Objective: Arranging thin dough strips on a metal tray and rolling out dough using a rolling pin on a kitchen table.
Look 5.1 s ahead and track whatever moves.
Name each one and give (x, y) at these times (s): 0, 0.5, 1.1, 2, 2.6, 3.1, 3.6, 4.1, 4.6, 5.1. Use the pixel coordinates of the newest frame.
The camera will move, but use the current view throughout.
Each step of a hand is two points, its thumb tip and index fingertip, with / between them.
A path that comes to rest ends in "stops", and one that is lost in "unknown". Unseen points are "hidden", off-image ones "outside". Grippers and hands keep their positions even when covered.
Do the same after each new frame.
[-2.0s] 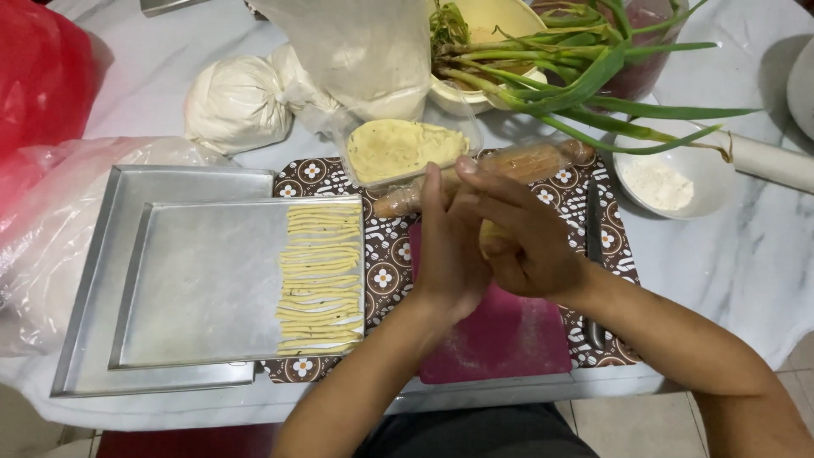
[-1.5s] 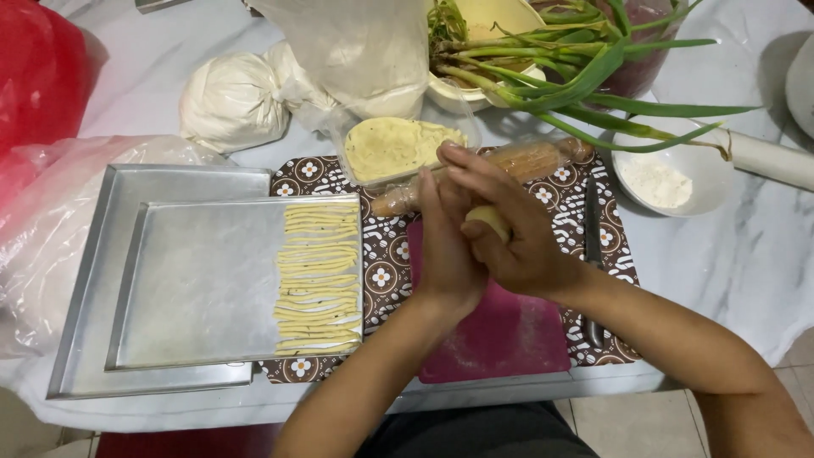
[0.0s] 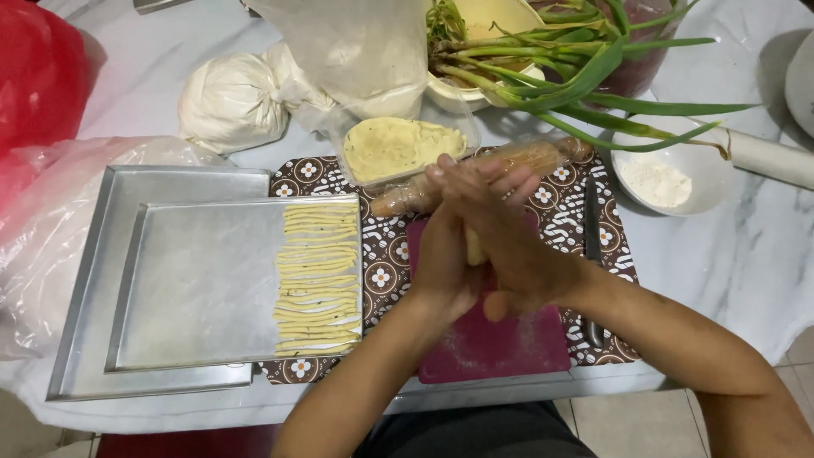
small lump of yellow dough: (477, 244) hidden hidden (469, 247) (476, 238) (481, 243) (476, 244) (462, 250) (444, 242) (448, 244)
left hand: (462, 183)/(495, 155) (436, 168)/(497, 161) (430, 167)/(492, 157) (482, 200)/(498, 213) (513, 216)/(518, 230) (517, 222)/(518, 239) (512, 222)/(514, 240) (469, 199)/(480, 209) (442, 195)/(460, 203) (446, 196)/(464, 203)
right hand: (490, 310)/(450, 179) (458, 263)/(435, 202) (464, 239)/(449, 178) (626, 200)/(616, 191) (725, 181)/(718, 145) (654, 207)/(642, 185) (671, 197)/(651, 191) (647, 187)/(643, 183) (489, 321)/(473, 276) (489, 338)/(472, 274)

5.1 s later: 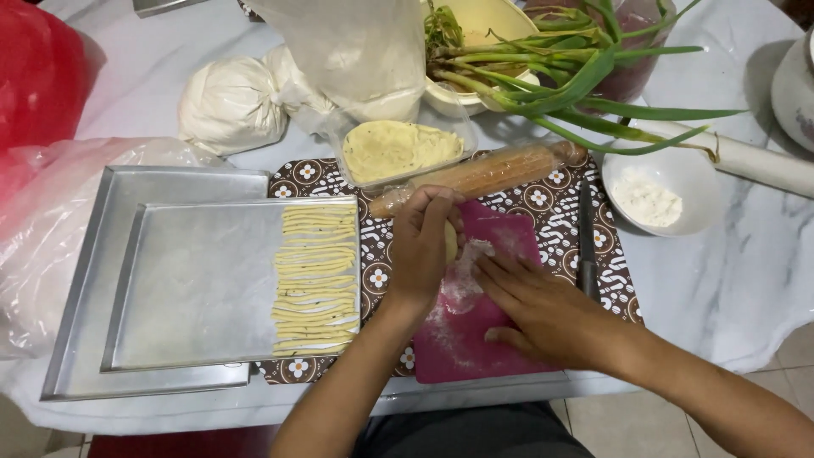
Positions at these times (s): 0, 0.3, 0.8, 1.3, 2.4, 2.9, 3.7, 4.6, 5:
right hand: (487, 336)/(470, 273) (462, 334)/(447, 275) (479, 323)/(477, 249) (456, 342)/(451, 266) (485, 400)/(475, 306) (483, 404)/(473, 312) (481, 360)/(478, 281) (660, 195)/(657, 190) (668, 192)/(662, 197)

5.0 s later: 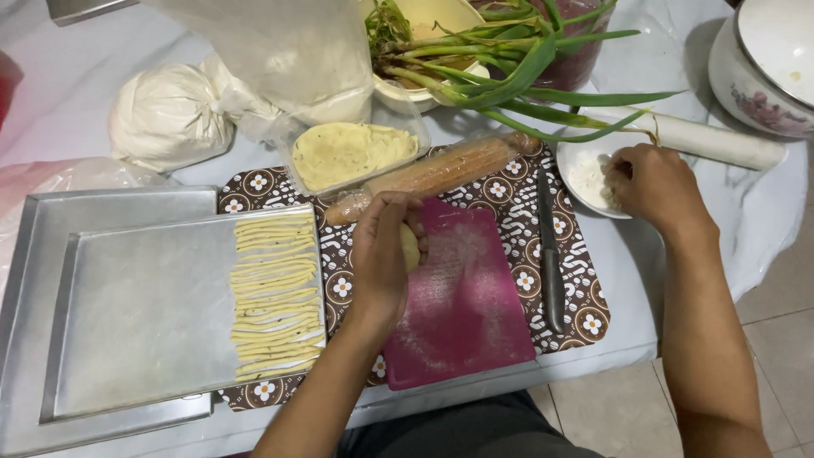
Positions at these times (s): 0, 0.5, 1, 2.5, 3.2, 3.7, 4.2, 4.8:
small lump of yellow dough: (407, 248) (406, 247) (409, 251) (392, 245) (442, 248) (440, 277) (439, 272) (448, 270)
left hand: (403, 205)/(420, 210) (400, 202)/(420, 208) (404, 203)/(421, 213) (384, 201)/(398, 207) (405, 196)/(453, 192) (418, 237)/(415, 203) (389, 254)/(410, 209) (420, 262)/(424, 218)
right hand: (621, 176)/(616, 180) (518, 255)/(505, 261) (457, 406)/(432, 338) (463, 392)/(436, 333) (428, 272)/(413, 224) (449, 290)/(425, 248) (438, 285)/(425, 252) (449, 286)/(439, 257)

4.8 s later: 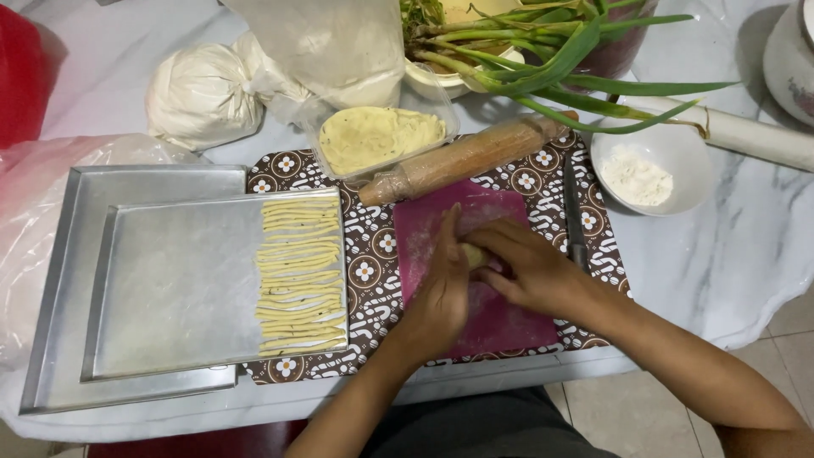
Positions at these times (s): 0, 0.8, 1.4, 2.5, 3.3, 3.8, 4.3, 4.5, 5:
left hand: (447, 245)/(451, 203) (421, 234)/(433, 205) (416, 231)/(438, 204) (421, 239)/(447, 195) (419, 225)/(447, 198) (437, 240)/(461, 193) (429, 223)/(447, 195) (425, 236)/(448, 206) (407, 229)/(442, 203)
right hand: (471, 274)/(463, 244) (501, 255)/(487, 214) (488, 258)/(474, 215) (501, 260)/(499, 203) (469, 273)/(464, 236) (472, 283)/(464, 238) (498, 243)/(477, 203) (497, 250)/(477, 212) (470, 288)/(467, 238)

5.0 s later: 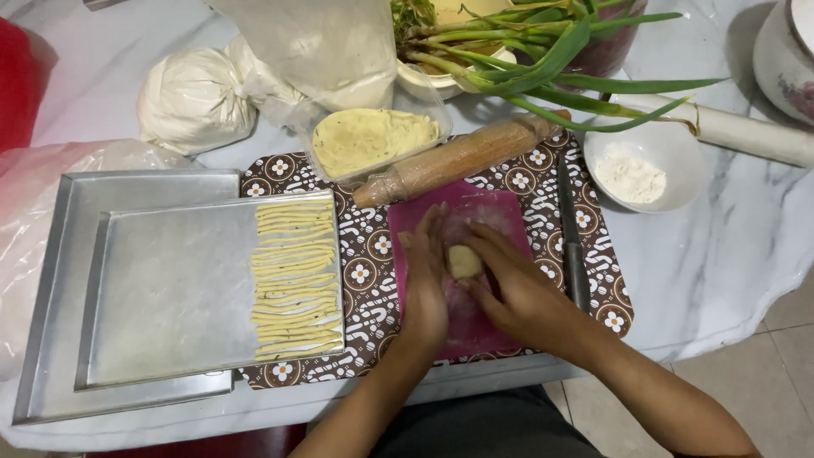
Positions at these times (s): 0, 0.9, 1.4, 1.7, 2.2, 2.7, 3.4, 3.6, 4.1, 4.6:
small lump of yellow dough: (464, 262) (472, 255) (468, 255) (469, 255) (467, 279) (470, 261) (469, 258) (465, 259) (461, 260) (472, 261)
left hand: (400, 231)/(435, 204) (418, 239)/(453, 193) (416, 227)/(445, 196) (419, 222)/(442, 195) (418, 251)/(447, 213) (418, 232)/(448, 196) (417, 224)/(453, 194) (388, 232)/(428, 198) (389, 239)/(425, 203) (419, 253)/(443, 211)
right hand: (464, 289)/(461, 239) (496, 246)/(489, 197) (497, 233)/(481, 197) (475, 259)/(471, 209) (465, 298)/(462, 253) (505, 248)/(498, 201) (483, 238)/(464, 199) (464, 272)/(449, 225) (454, 293)/(450, 233) (478, 283)/(472, 239)

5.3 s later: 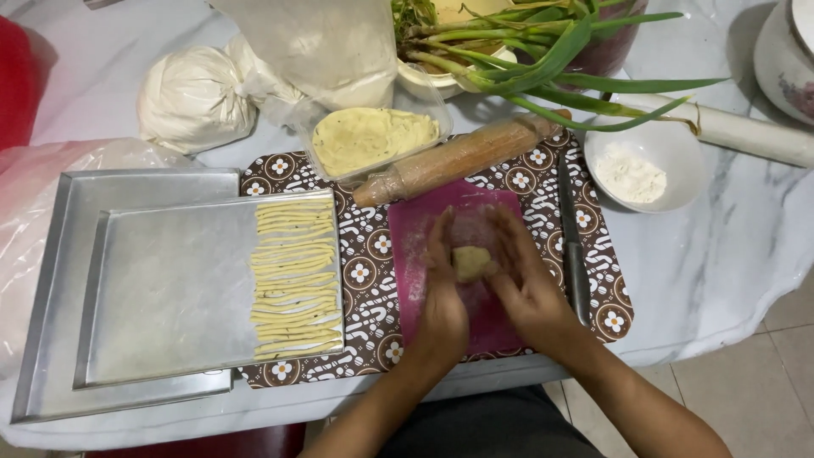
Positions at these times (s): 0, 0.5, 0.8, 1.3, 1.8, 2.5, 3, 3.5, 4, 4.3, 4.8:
plastic-wrapped wooden rolling pin: (462, 156) (462, 156) (462, 156) (462, 156) (462, 156) (462, 156) (459, 154) (454, 156) (438, 173) (440, 196) (431, 200)
black-handled knife: (572, 242) (572, 242) (572, 242) (572, 242) (572, 242) (572, 242) (580, 237) (573, 217) (543, 185) hidden hidden
left hand: (422, 264)/(449, 212) (419, 238)/(437, 206) (427, 258)/(438, 218) (417, 252)/(439, 205) (419, 250)/(437, 204) (429, 234)/(425, 189) (406, 199)/(409, 169) (432, 209)/(409, 172) (381, 263)/(364, 215) (372, 273)/(367, 221) (355, 274)/(356, 221)
right hand: (485, 271)/(489, 207) (474, 272)/(468, 227) (459, 301)/(459, 255) (487, 262)/(495, 199) (500, 241)/(487, 201) (540, 218)/(547, 180) (567, 241)/(590, 220) (567, 230)/(577, 205) (550, 200)/(541, 178) (535, 188)/(533, 178) (518, 177)/(520, 171)

